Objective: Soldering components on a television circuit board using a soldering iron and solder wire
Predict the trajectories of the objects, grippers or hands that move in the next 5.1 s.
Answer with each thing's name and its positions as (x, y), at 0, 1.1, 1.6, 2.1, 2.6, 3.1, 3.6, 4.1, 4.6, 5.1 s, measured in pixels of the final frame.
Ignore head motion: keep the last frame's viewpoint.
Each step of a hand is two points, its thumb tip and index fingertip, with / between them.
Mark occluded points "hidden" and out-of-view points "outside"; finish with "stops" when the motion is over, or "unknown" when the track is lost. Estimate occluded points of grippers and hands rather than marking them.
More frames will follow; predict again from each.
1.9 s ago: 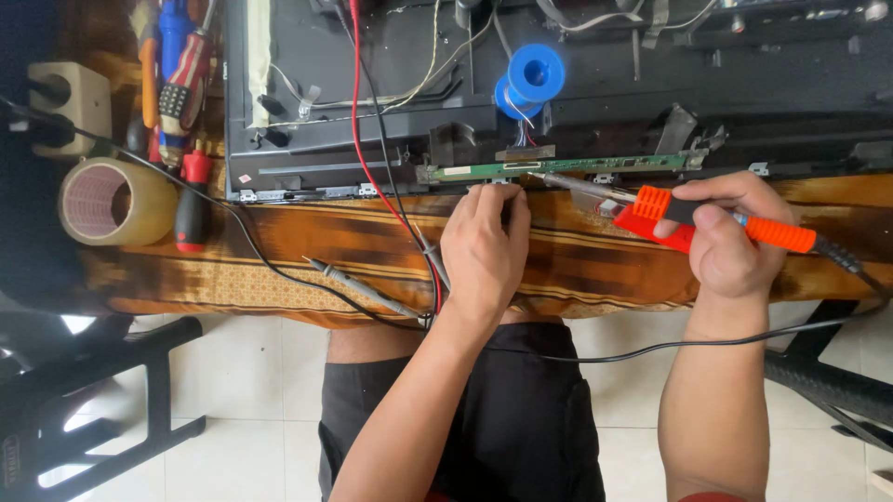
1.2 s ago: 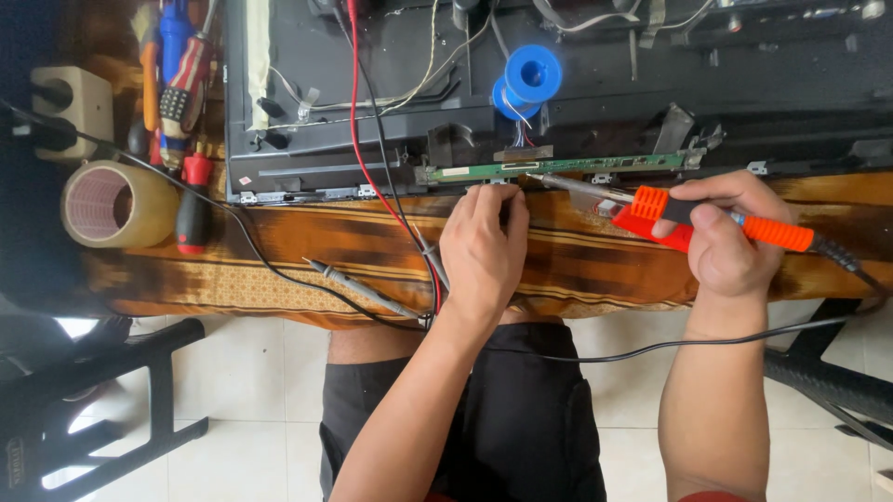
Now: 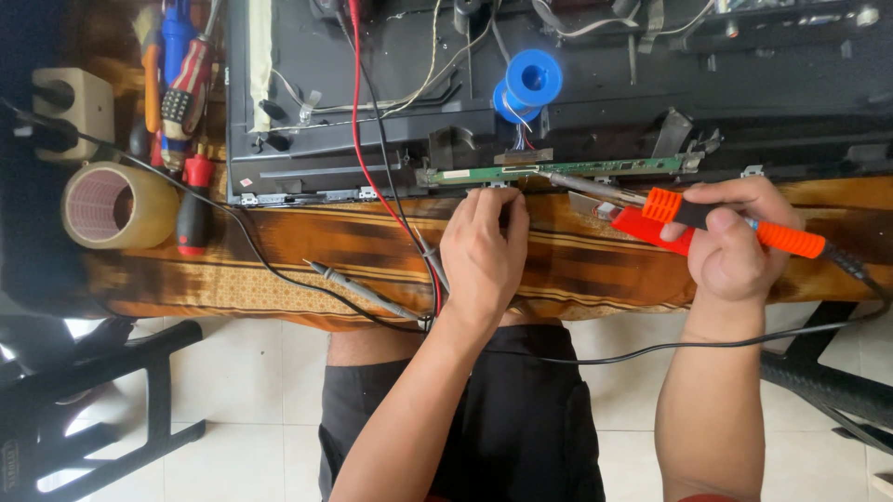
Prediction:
orange and black soldering iron: (684, 212) (676, 213) (671, 212) (669, 212) (668, 212) (669, 213) (665, 213) (665, 213) (678, 214) (683, 212)
right hand: (713, 221)/(693, 198) (702, 221)/(686, 200) (698, 219)/(683, 199) (697, 220)/(680, 199) (695, 218)/(680, 199) (697, 220)/(680, 200) (693, 220)/(676, 199) (691, 219)/(676, 200) (707, 221)/(688, 201) (710, 221)/(691, 198)

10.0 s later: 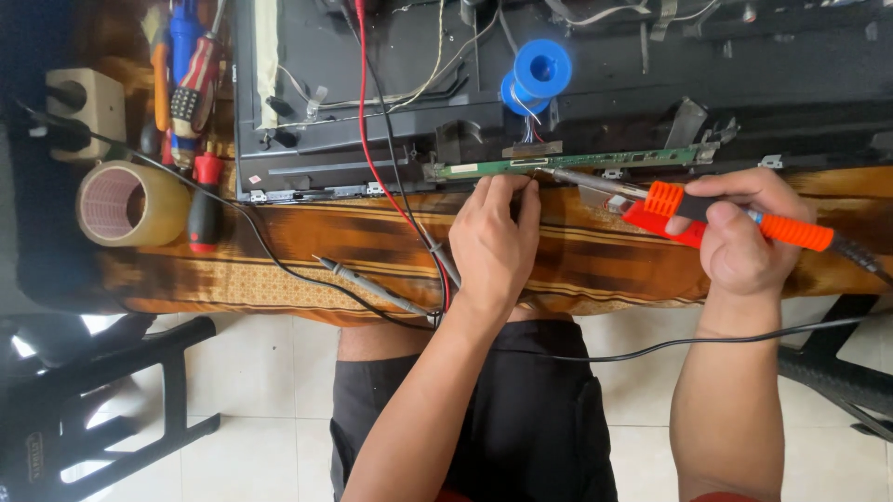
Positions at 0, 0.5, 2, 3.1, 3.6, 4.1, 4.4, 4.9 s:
orange and black soldering iron: (688, 205) (685, 206) (745, 192) outside outside outside stops
red utility knife: (666, 224) (666, 224) (666, 224) (666, 224) (666, 224) (666, 224) (676, 224) (631, 201)
left hand: (529, 185)/(526, 188) (530, 185)/(527, 188) (536, 190)/(518, 185) (214, 232)/(228, 239) (220, 230)/(235, 248) (348, 243)/(343, 225) (547, 198)/(524, 179) (540, 187)/(530, 186)
right hand: (716, 211)/(697, 189) (713, 213)/(696, 191) (807, 209)/(764, 191) outside (140, 22)/outside (598, 253)/(601, 211) (635, 231)/(622, 205) (595, 206)/(574, 181)

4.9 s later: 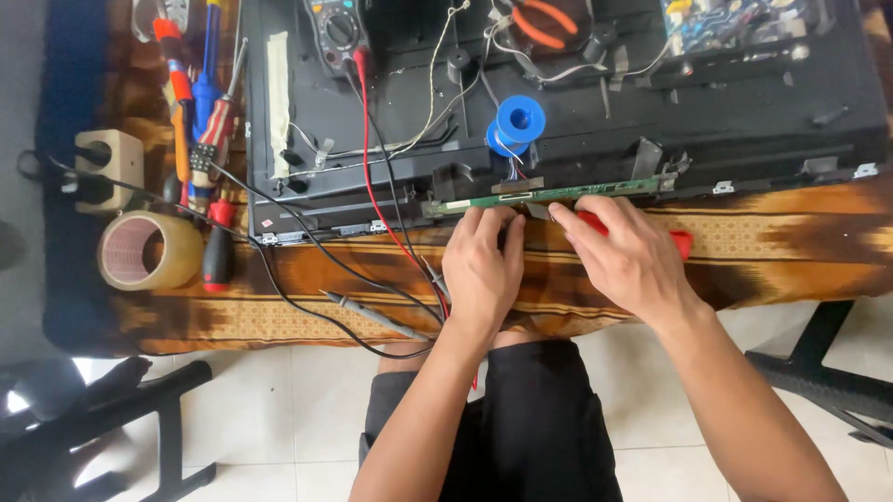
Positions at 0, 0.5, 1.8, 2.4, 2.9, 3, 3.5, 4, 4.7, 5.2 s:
red utility knife: (603, 226) (602, 228) (597, 227) (597, 226) (596, 225) (596, 224) (604, 225) (616, 223) (593, 243) (595, 237)
left hand: (522, 218)/(513, 218) (518, 217)/(511, 214) (520, 224)/(517, 219) (522, 223)/(516, 218) (519, 223)/(520, 220) (524, 227)/(521, 227) (516, 220)/(514, 215) (531, 233)/(523, 230) (472, 291)/(458, 299) (492, 270)/(479, 271)
right hand: (571, 232)/(551, 211) (571, 232)/(550, 213) (565, 233)/(547, 216) (565, 230)/(547, 216) (566, 230)/(548, 216) (564, 228)/(547, 213) (569, 227)/(553, 211) (572, 224)/(564, 207) (555, 271)/(546, 251) unknown

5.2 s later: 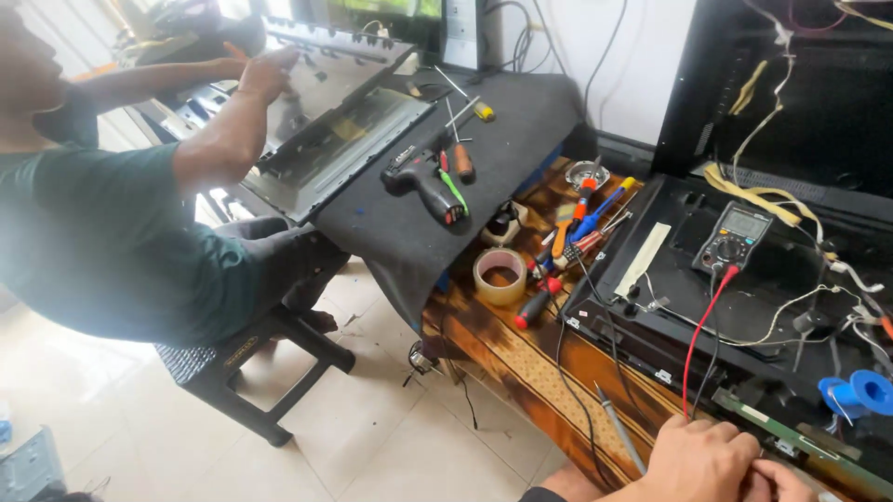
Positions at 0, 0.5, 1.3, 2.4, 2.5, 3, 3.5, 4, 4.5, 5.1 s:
orange and black soldering iron: (585, 195) (585, 195) (583, 196) outside outside outside outside outside stops
left hand: (753, 475)/(734, 466) (747, 466)/(731, 461) (561, 325)/(557, 330) (584, 315)/(582, 318) (625, 329)/(623, 331) (849, 413)/(842, 409) (839, 420)/(830, 416) stops

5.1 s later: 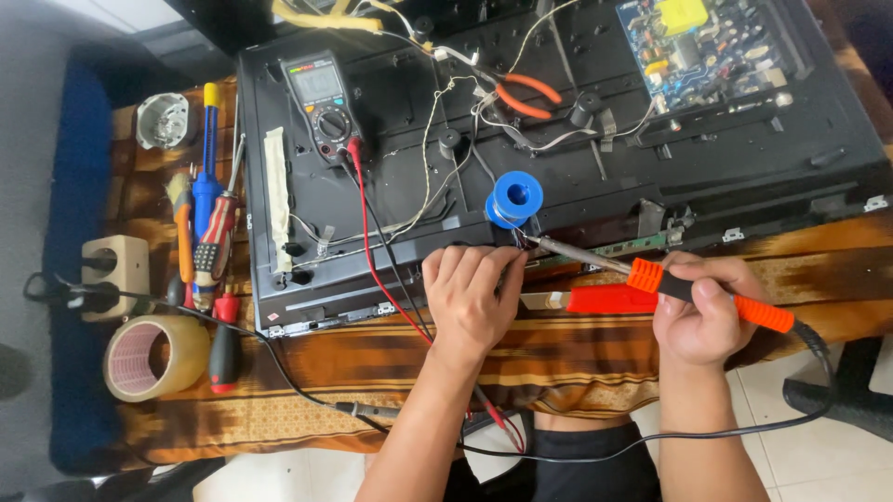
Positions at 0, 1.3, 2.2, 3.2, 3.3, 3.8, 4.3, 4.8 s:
orange and black soldering iron: (661, 280) (658, 281) (655, 280) (743, 271) (730, 275) (715, 276) (711, 275) (705, 276)
left hand: (522, 250)/(514, 252) (516, 244)/(510, 248) (516, 245)/(510, 249) (561, 296)/(553, 300) (568, 292)/(563, 295) (566, 276)/(561, 283) stops
right hand: (702, 286)/(682, 280) (700, 287)/(677, 281) (695, 291)/(674, 280) (791, 289)/(757, 265) (779, 289)/(746, 268) (756, 284)/(727, 265) (751, 284)/(722, 266) (743, 285)/(715, 266)

